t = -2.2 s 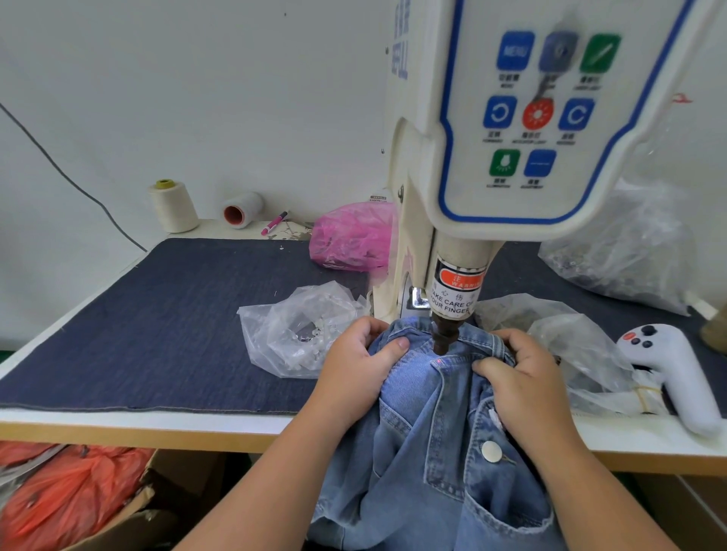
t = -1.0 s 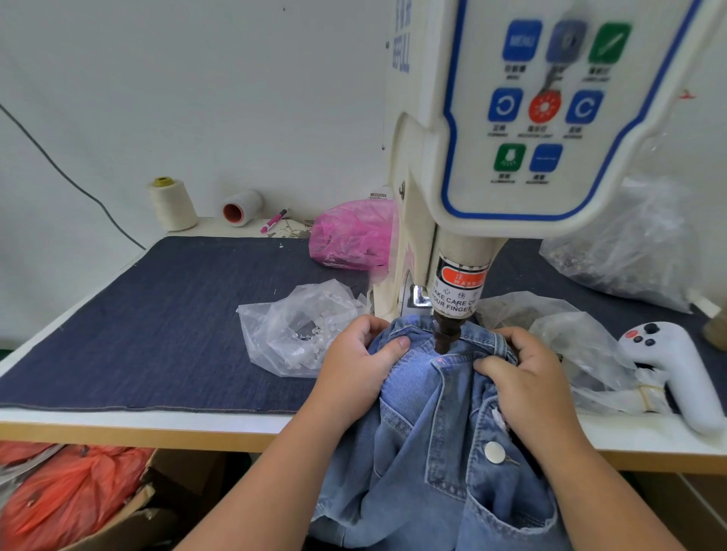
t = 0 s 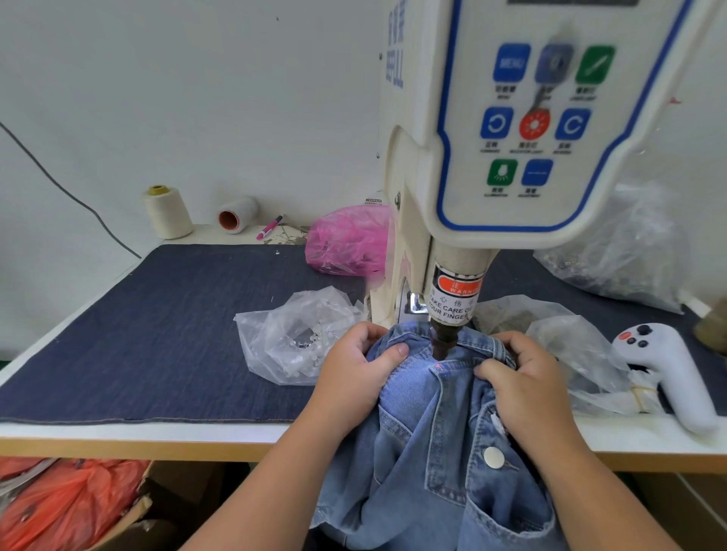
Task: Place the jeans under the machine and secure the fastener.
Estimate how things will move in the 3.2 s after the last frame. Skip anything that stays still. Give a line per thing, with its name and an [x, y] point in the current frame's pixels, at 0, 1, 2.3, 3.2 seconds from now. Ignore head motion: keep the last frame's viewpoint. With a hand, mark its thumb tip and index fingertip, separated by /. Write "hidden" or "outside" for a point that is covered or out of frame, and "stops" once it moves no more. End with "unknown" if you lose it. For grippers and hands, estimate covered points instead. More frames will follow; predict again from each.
blue denim jeans: [432, 448] [432, 451] [433, 452] [429, 468]
left hand: [405, 344]/[397, 338] [405, 344]/[398, 339] [402, 346]/[397, 340] [400, 353]/[402, 360]
right hand: [479, 369]/[472, 347] [482, 369]/[475, 350] [476, 366]/[474, 347] [465, 402]/[459, 394]

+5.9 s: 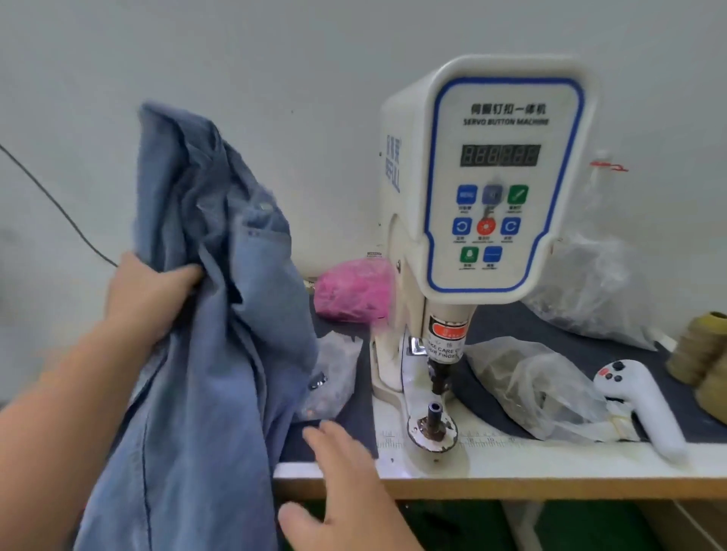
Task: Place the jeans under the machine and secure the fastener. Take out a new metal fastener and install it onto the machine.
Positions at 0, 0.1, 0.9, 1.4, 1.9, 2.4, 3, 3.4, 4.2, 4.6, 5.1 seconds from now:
blue denim jeans: [210, 341] [230, 381] [198, 388] stops
small metal rivet tack: hidden hidden hidden hidden hidden hidden [423, 392] [434, 401] [435, 407] stops
left hand: [200, 268]/[173, 265] [244, 321]/[198, 309] [318, 376]/[323, 381] [318, 367]/[321, 375] [302, 363]/[304, 370] [316, 358]/[322, 369] [426, 390]/[425, 404] [434, 396]/[427, 409] [415, 388]/[420, 400] [323, 371]/[330, 373] [323, 375]/[332, 369]
right hand: [283, 488]/[290, 414] [288, 514]/[286, 463] [489, 413]/[483, 415] [491, 413]/[486, 418] [491, 412]/[486, 418] [491, 414]/[487, 418] [492, 414]/[487, 418] [491, 413]/[487, 419] [493, 413]/[488, 417] [536, 396]/[522, 398] [536, 405]/[534, 417]

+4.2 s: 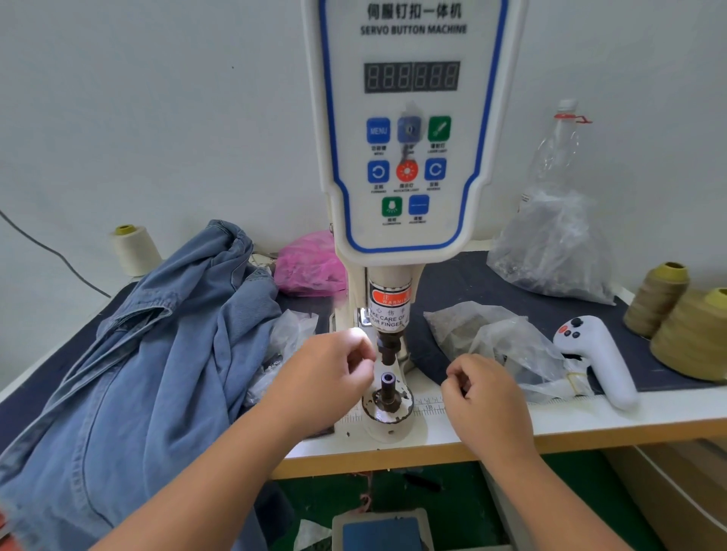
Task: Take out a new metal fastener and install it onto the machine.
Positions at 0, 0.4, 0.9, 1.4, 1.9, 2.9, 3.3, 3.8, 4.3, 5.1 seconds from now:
small brass rivet cap: hidden hidden hidden hidden hidden hidden [486, 346] [403, 370] [400, 376] [396, 364]
left hand: [367, 360]/[371, 372] [276, 349]/[283, 351] [276, 353]/[288, 346] [278, 354]/[287, 355] stops
right hand: [452, 378]/[446, 383] [493, 359]/[479, 361] [496, 367]/[492, 379] [505, 374]/[489, 375] [503, 383]/[495, 392] [493, 366]/[490, 376] [483, 348]/[482, 344] [399, 373]/[395, 369] [394, 388]/[395, 380] [389, 371]/[399, 365]

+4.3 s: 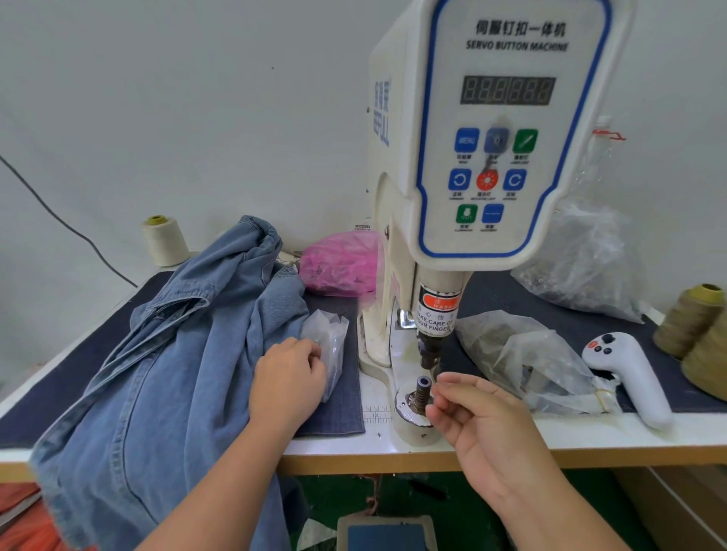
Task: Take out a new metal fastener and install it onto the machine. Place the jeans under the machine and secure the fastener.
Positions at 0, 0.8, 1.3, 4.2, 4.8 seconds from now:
blue denim jeans: [174, 369] [174, 369] [174, 369] [384, 447] [438, 483]
small brass rivet cap: [436, 381] [433, 368] [428, 368] hidden hidden
right hand: [430, 392]/[432, 383] [425, 375]/[437, 369] [422, 376]/[434, 366] [452, 410]/[463, 400] [458, 427]/[469, 429]

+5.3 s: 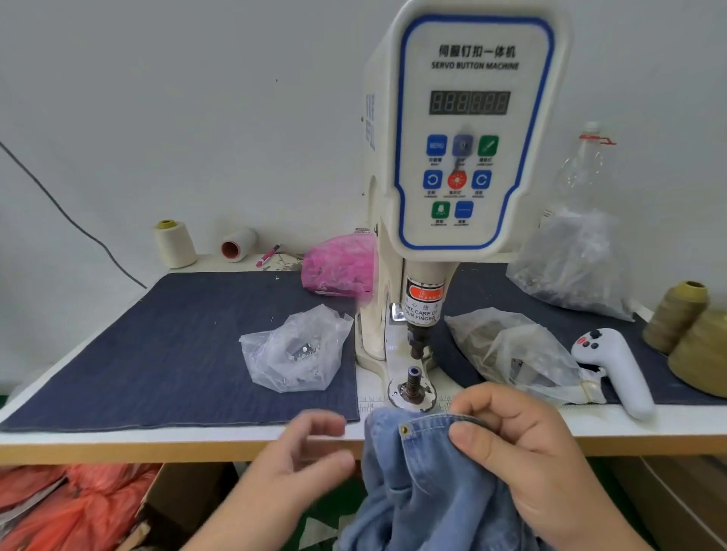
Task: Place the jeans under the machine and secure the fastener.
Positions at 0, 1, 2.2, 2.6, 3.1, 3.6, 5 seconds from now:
blue denim jeans: [432, 489] [420, 488] [419, 447] [420, 451] [417, 453] stops
left hand: [356, 469]/[352, 421] [427, 469]/[416, 445] [399, 371]/[377, 384] [404, 370]/[392, 379] [404, 373]/[384, 386] [401, 375]/[388, 387] [399, 371]/[395, 384]
right hand: [435, 434]/[445, 429] [437, 419]/[449, 447] [433, 374]/[450, 394] [433, 374]/[430, 387] [435, 372]/[434, 394] [435, 371]/[446, 393] [436, 371]/[433, 383]

